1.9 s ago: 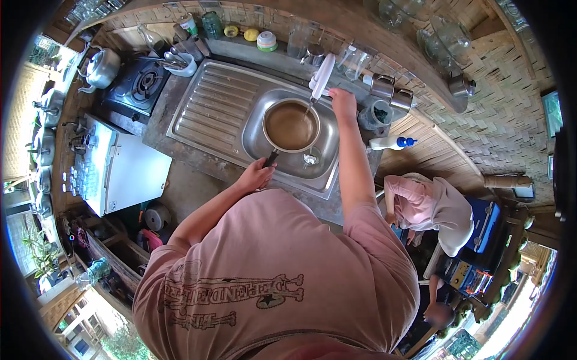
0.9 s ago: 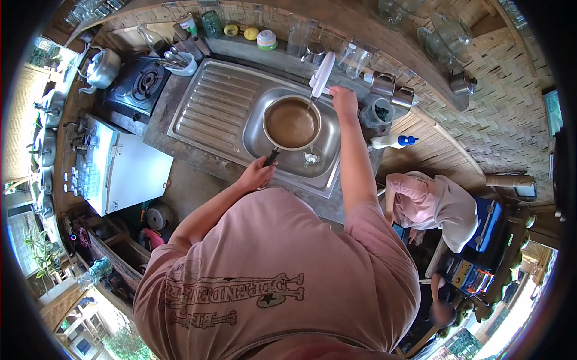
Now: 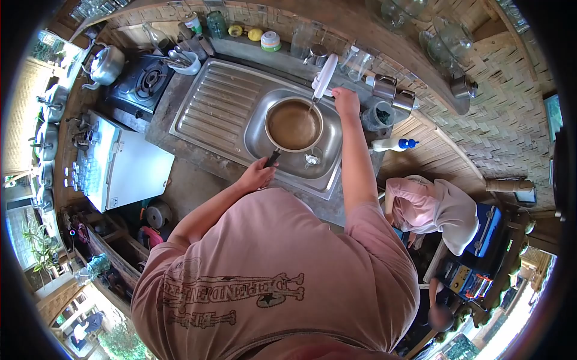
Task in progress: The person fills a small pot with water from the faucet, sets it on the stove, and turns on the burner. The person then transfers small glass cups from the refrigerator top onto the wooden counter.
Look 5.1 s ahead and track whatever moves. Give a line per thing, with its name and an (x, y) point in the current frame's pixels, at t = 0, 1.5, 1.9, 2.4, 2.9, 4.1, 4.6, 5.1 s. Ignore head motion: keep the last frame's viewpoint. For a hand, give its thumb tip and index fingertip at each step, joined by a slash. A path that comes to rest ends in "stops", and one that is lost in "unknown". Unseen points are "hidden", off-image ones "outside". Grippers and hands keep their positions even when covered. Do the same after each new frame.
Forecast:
small metal pot with black handle: (294, 125) (192, 153) (163, 165) (140, 158) (123, 130) (100, 116) (98, 119) (93, 121)
left hand: (274, 166)/(277, 163) (195, 201)/(196, 200) (165, 209)/(166, 207) (142, 199)/(144, 198) (124, 165)/(126, 164) (98, 144)/(99, 144) (98, 142)/(100, 142) (94, 142)/(95, 142)
right hand: (333, 90)/(333, 88) (242, 156)/(241, 153) (191, 192)/(191, 190) (162, 194)/(163, 194) (140, 158)/(141, 160) (81, 74)/(81, 72) (91, 55)/(91, 54) (88, 59)/(89, 57)

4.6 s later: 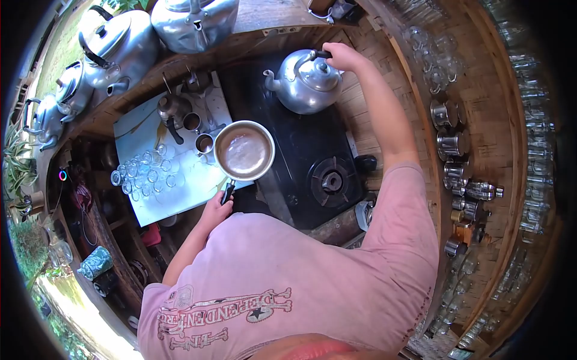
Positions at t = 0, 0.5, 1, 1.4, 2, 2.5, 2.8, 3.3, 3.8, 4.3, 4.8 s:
small metal pot with black handle: (244, 150) (238, 146) (238, 149) (238, 148) (250, 140) (285, 110) (302, 94) (308, 87) (308, 88) (302, 92) (302, 92)
silver kettle with black handle: (307, 81) (311, 82) (331, 122) (342, 180) (343, 187) stops
left hand: (232, 200)/(231, 197) (229, 197)/(228, 195) (224, 201)/(224, 197) (222, 198)/(222, 196) (230, 189)/(230, 186) (259, 148)/(254, 149) (274, 123)/(270, 122) (282, 106)/(276, 106) (281, 101)/(276, 99) (270, 90)/(269, 93) (253, 111)/(248, 107)
right hand: (328, 58)/(326, 52) (327, 63)/(328, 60) (361, 118)/(359, 111) (373, 183)/(370, 176) (381, 203)/(378, 195) (383, 200)/(377, 191) (373, 206)/(372, 195) (283, 163)/(281, 154) (277, 141)/(278, 135) (283, 141)/(290, 136) (285, 142)/(291, 137)

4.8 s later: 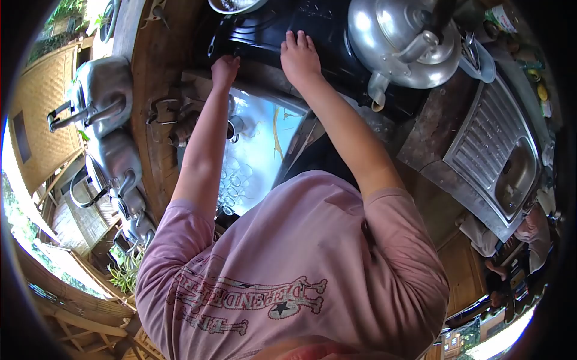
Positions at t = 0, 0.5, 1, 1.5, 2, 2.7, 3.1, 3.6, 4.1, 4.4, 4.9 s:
small metal pot with black handle: (237, 4) (237, 4) (237, 4) outside outside outside outside outside outside stops
left hand: (239, 57)/(234, 58) (239, 53)/(238, 58) (229, 56)/(232, 61) (223, 26)/(221, 32) (231, 29)/(217, 34) (214, 73)/(197, 68) (206, 74)/(197, 75) (214, 52)/(206, 50) (196, 79)/(188, 75) (201, 149)/(189, 141) (268, 217)/(265, 212)
right hand: (286, 50)/(287, 39) (288, 50)/(291, 41) (290, 53)/(291, 41) (280, 67)/(280, 61) (284, 76)/(286, 73) (267, 84)/(263, 79) (229, 97)/(242, 98) (245, 110)/(257, 108) (225, 102)/(221, 101) (207, 131)/(200, 130) (253, 180)/(252, 186)

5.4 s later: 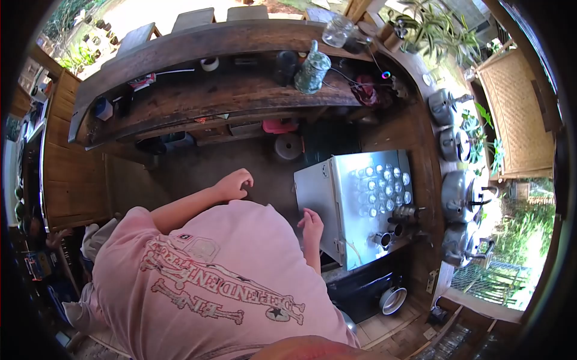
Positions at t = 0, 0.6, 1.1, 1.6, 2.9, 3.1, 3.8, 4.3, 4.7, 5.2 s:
dark French press pot: (286, 68) (286, 68) (286, 66) (229, 72) (202, 77) (203, 77) (209, 78) (206, 77) (208, 77) (215, 73)
black French press lid with plunger: (287, 60) (287, 60) (285, 59) (229, 63) (197, 63) (198, 62) (203, 61) (203, 61) (207, 62) (215, 56)
left hand: (243, 189)/(248, 184) (243, 141)/(245, 135) (252, 77)/(252, 72) (235, 77)/(222, 60) (199, 83)/(203, 62) (200, 83)/(204, 62) (205, 82)/(211, 64) (208, 81)/(209, 61) (212, 81)/(214, 60) (219, 76)/(224, 60)
right hand: (307, 210)/(304, 208) (283, 149)/(285, 134) (281, 74)/(282, 80) (238, 78)/(240, 83) (200, 70)/(205, 60) (202, 68)/(206, 60) (207, 67)/(209, 59) (204, 68)/(208, 61) (207, 69)/(211, 63) (215, 60)/(219, 55)

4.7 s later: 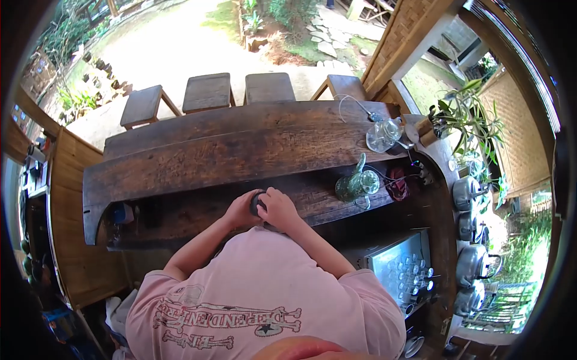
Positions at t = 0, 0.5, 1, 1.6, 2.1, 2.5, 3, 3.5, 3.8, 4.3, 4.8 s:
dark French press pot: (256, 207) (266, 206) (275, 207) (285, 202) (293, 199) (299, 197) (306, 187) (312, 185) stops
black French press lid with plunger: (261, 202) (275, 204) (290, 204) (330, 213) (325, 208) (325, 197) (334, 195) (334, 198) hidden hidden hidden
left hand: (264, 216)/(262, 188) (276, 217)/(277, 193) (286, 218)/(286, 192) (291, 215)/(290, 188) unknown
right hand: (260, 207)/(264, 199) (274, 206)/(277, 198) (291, 203)/(295, 195) (346, 210)/(345, 209) (330, 206)/(330, 203) (326, 203)/(327, 198) (328, 207)/(331, 197) (334, 208)/(333, 200) (326, 218)/(330, 208) (325, 270)/(328, 264) (350, 298)/(352, 294)

